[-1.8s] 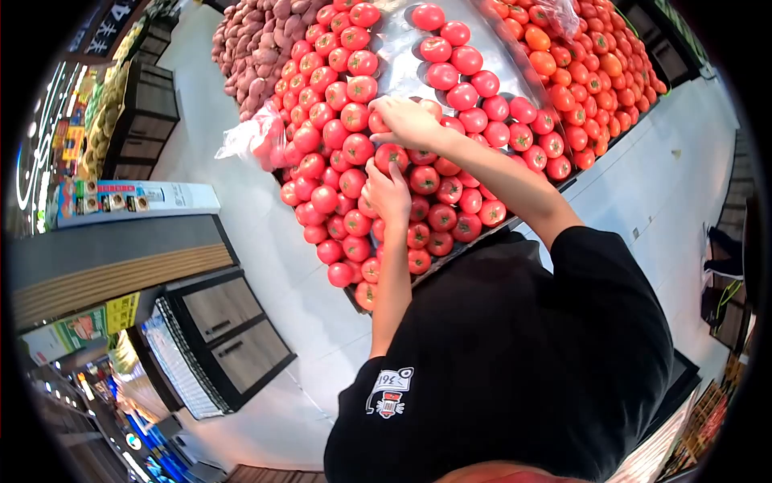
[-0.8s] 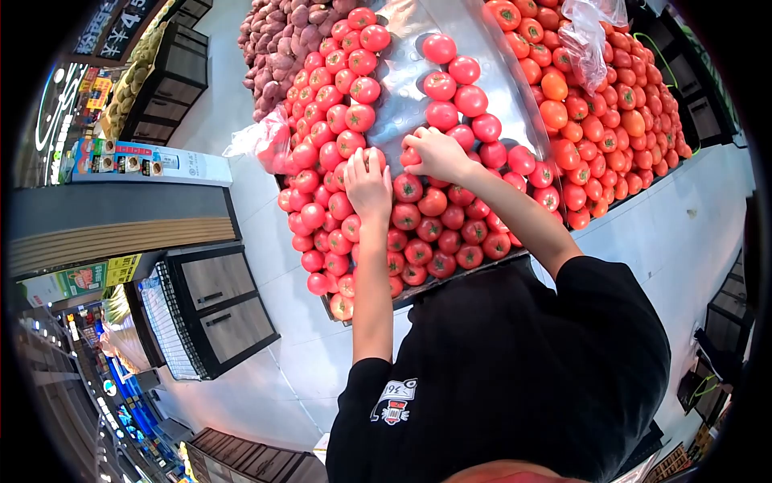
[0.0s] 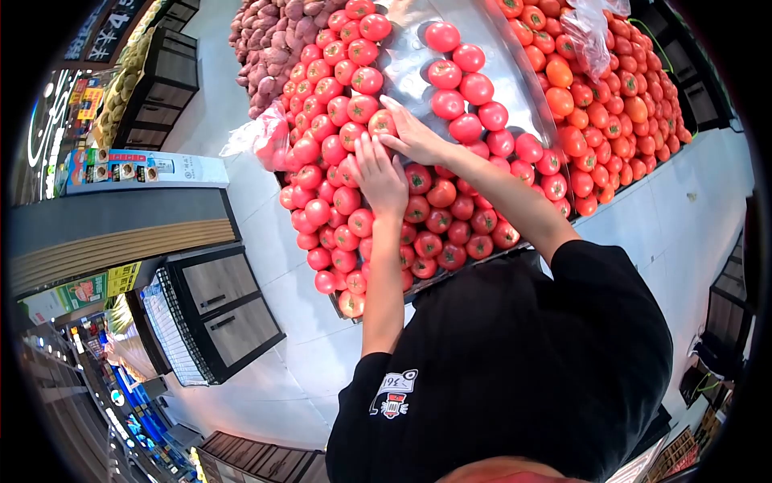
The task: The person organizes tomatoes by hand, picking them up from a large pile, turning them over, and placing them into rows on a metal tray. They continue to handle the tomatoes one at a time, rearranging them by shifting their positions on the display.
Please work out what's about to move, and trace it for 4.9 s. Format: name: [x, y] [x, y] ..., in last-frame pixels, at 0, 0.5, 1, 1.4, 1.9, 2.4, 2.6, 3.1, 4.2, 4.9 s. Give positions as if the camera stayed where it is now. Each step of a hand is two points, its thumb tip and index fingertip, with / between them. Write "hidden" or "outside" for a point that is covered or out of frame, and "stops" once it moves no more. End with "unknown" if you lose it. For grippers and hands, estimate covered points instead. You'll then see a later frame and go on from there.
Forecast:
pale red tomato: [382, 123] [389, 125] [399, 128] [375, 154] stops
red tomato with green stem: hidden hidden hidden [416, 179] [416, 179] [416, 179] [416, 179] [416, 179] [419, 167] [400, 168]
red tomato: hidden [445, 163] [443, 163] [446, 162] [446, 162] [446, 162] [446, 162] [444, 167] [528, 223] [534, 223]
red tomato: hidden hidden hidden [450, 162] [466, 248] [449, 256] stops
orange-red tomato: [438, 200] [438, 200] [438, 200] [438, 200] [438, 200] [438, 200] [438, 200] [438, 200] [456, 169] [443, 175]
left hand: [396, 157]/[372, 137] [413, 150]/[383, 126] [415, 149]/[394, 126] [421, 194]/[402, 176] [430, 273]/[420, 262] [440, 274]/[434, 260] [436, 272]/[432, 256] [449, 214]/[442, 192] [437, 170]/[441, 155] [434, 180]/[439, 159]
right hand: [380, 137]/[384, 98] [443, 172]/[434, 153] [457, 172]/[430, 157] [452, 179]/[435, 155] [464, 266]/[459, 237] [459, 274]/[451, 253] [460, 233]/[454, 211] [452, 176]/[430, 160] [519, 235]/[536, 213] [527, 236]/[545, 203]

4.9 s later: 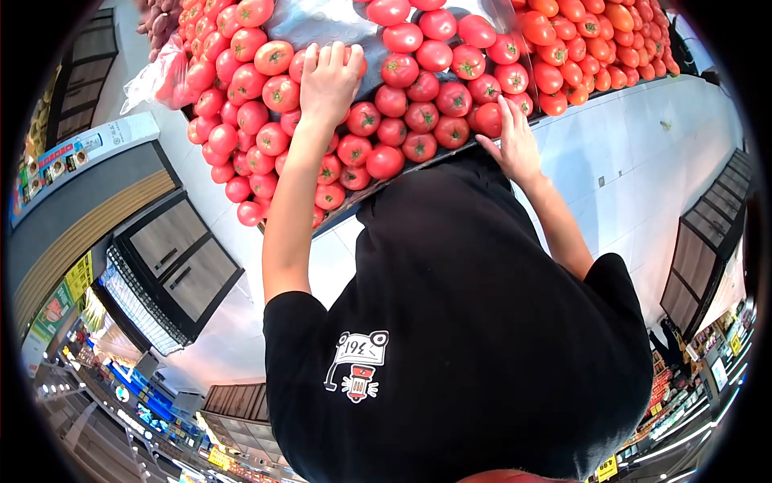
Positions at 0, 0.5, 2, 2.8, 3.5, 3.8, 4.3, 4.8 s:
red tomato: [399, 70] [398, 70] [417, 154] stops
left hand: [353, 74]/[355, 49] [351, 72]/[357, 49] [351, 70]/[356, 47] [354, 70]/[355, 42] [359, 65]/[357, 42] [359, 65]/[357, 41] [364, 58]/[356, 31] [366, 59]/[353, 36]
right hand: [479, 134]/[501, 96] [411, 89]/[393, 62] [407, 100]/[373, 97] [393, 115]/[382, 88] [362, 134]/[356, 104] [368, 133]/[350, 106] [360, 136]/[340, 115] [402, 103]/[374, 95]

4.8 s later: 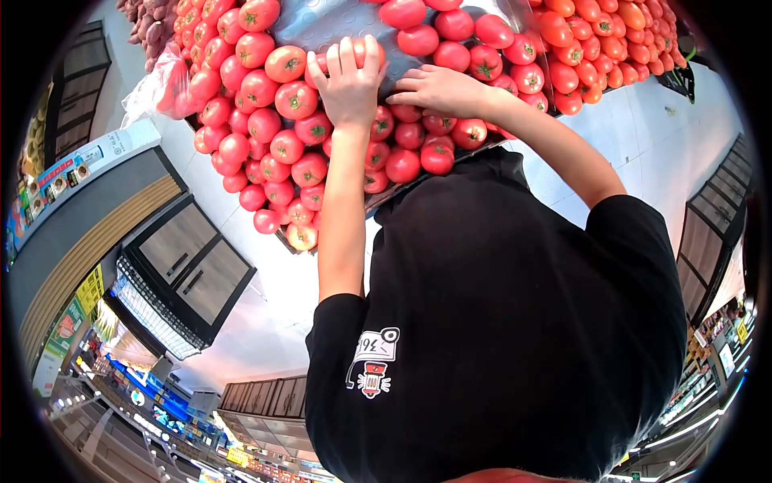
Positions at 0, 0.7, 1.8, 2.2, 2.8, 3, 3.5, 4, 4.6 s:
red tomato with green stem: [321, 68] [321, 66] [337, 73] stops
red tomato: hidden hidden [505, 116] [500, 119] [497, 120] [497, 121] [499, 118] [485, 119] [485, 119]
orange-red tomato: [369, 56] [369, 55] [380, 77] [378, 87] stops
left hand: [381, 62]/[368, 38] [382, 61]/[367, 38] [392, 97]/[400, 69] [432, 151]/[419, 133] [465, 155]/[428, 141] [459, 157]/[424, 145] [420, 88]/[405, 71] [457, 91]/[435, 76] [394, 119]/[384, 103]
right hand: [420, 106]/[391, 98] [407, 117]/[393, 96] [494, 121]/[511, 94] [498, 111]/[504, 81] [509, 132]/[502, 108] [514, 142]/[500, 112] [507, 137]/[500, 101] [477, 78]/[478, 46] [443, 107]/[435, 81]

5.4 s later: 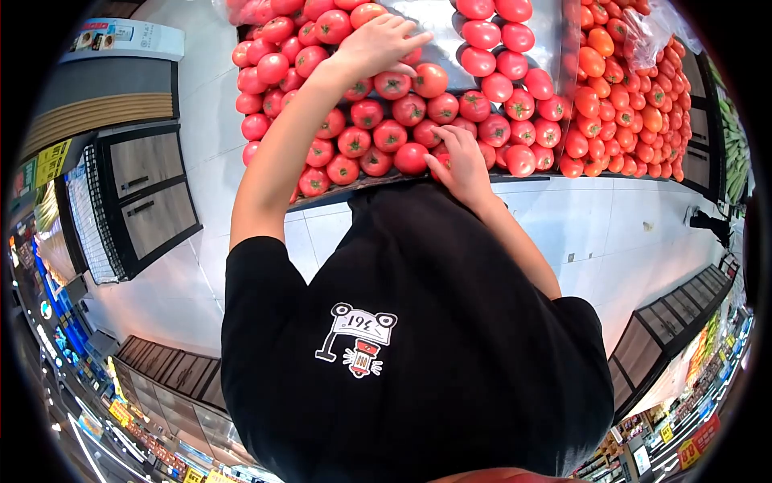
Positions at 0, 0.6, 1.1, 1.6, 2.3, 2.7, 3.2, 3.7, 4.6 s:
red tomato with green stem: [408, 51] [381, 51] [359, 52] stops
red tomato: [411, 158] [411, 158] [357, 177] [330, 186] [318, 184] stops
orange-red tomato: [429, 80] [425, 77] [398, 151] [374, 167] [368, 168] stops
red tomato: hidden hidden hidden hidden [389, 137] [412, 158] stops
red tomato: hidden hidden hidden hidden hidden hidden hidden [492, 89] [489, 135]
left hand: [412, 70]/[425, 37] [400, 54]/[419, 41] [369, 190]/[354, 159] [347, 188]/[312, 175] [344, 188]/[297, 181] [345, 166]/[309, 152] [457, 115]/[461, 94] [482, 110]/[480, 90] [481, 104]/[481, 89]
right hand: [428, 155]/[437, 126] [417, 93]/[430, 59] [394, 173]/[394, 132] [382, 186]/[366, 157] [389, 154]/[382, 130] [421, 119]/[429, 91] [487, 117]/[477, 89] [501, 96]/[494, 77] [490, 150]/[497, 116]

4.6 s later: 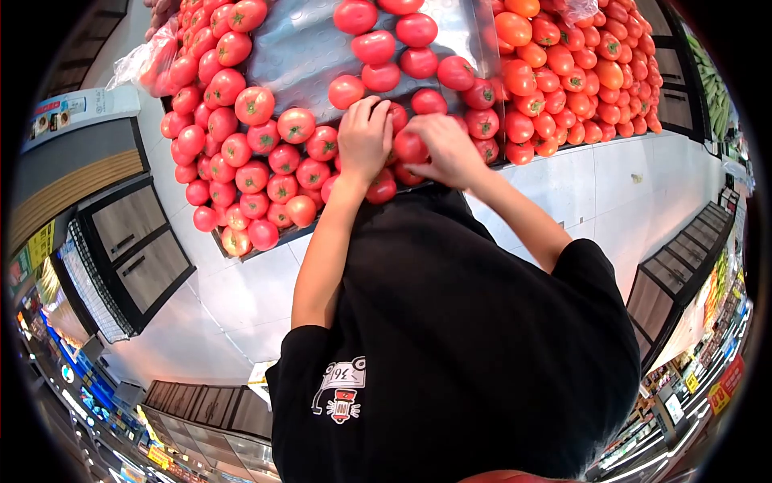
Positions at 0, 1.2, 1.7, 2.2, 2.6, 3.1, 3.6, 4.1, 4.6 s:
red tomato: [410, 146] [414, 176] [409, 173] [411, 180] stops
red tomato: [346, 92] [250, 208] [270, 213] stops
red tomato: [374, 47] [374, 47] [374, 47] [374, 47] [376, 51] [381, 80] [298, 160] [233, 228] [235, 250]
red tomato: [456, 72] [456, 72] [456, 72] [456, 72] [451, 73] [470, 102] [483, 146] [492, 160] [495, 159]
left hand: [391, 117]/[386, 102] [276, 194]/[243, 193] [286, 211]/[257, 200] [286, 221]/[242, 208] [368, 90]/[382, 57] [363, 62]/[389, 49] [315, 166]/[300, 143] [244, 220]/[216, 225] [237, 242]/[219, 253]
right hand: [410, 165]/[407, 129] [416, 200]/[401, 171] [395, 210]/[380, 180] [416, 185]/[421, 152] [435, 90]/[450, 54] [451, 111]/[471, 78] [462, 155]/[494, 128] [476, 167]/[508, 147] [475, 165]/[508, 145]

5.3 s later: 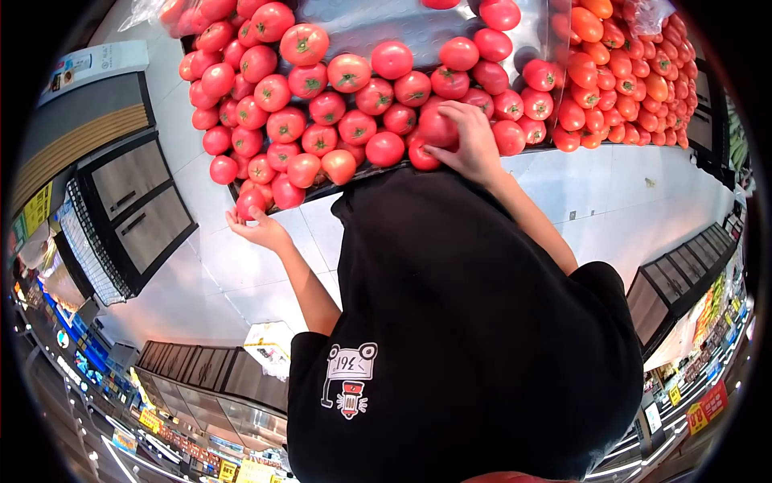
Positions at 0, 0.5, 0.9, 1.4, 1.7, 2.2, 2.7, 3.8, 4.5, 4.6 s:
red tomato: [439, 126] [421, 121] [421, 121] [421, 121] [421, 121] [421, 121] [421, 121] [421, 121] hidden hidden
red tomato: hidden outside outside [328, 56] [251, 169] [256, 172] [258, 181] [343, 125] [337, 141] [336, 141]
red tomato: hidden outside outside outside outside outside outside outside [384, 90] [375, 113]
left hand: [250, 204]/[227, 211] [257, 172]/[215, 181] [441, 13]/outside [353, 62]/[314, 35] [271, 156]/[238, 158] [269, 161]/[233, 166] [264, 174]/[240, 174] [362, 134]/[331, 106] [357, 143]/[321, 119] [356, 144]/[321, 118]
right hand: [429, 146]/[439, 107] [473, 63]/[506, 33] outside outside outside [464, 8]/outside outside outside [386, 114]/[373, 72] [383, 134]/[363, 99]

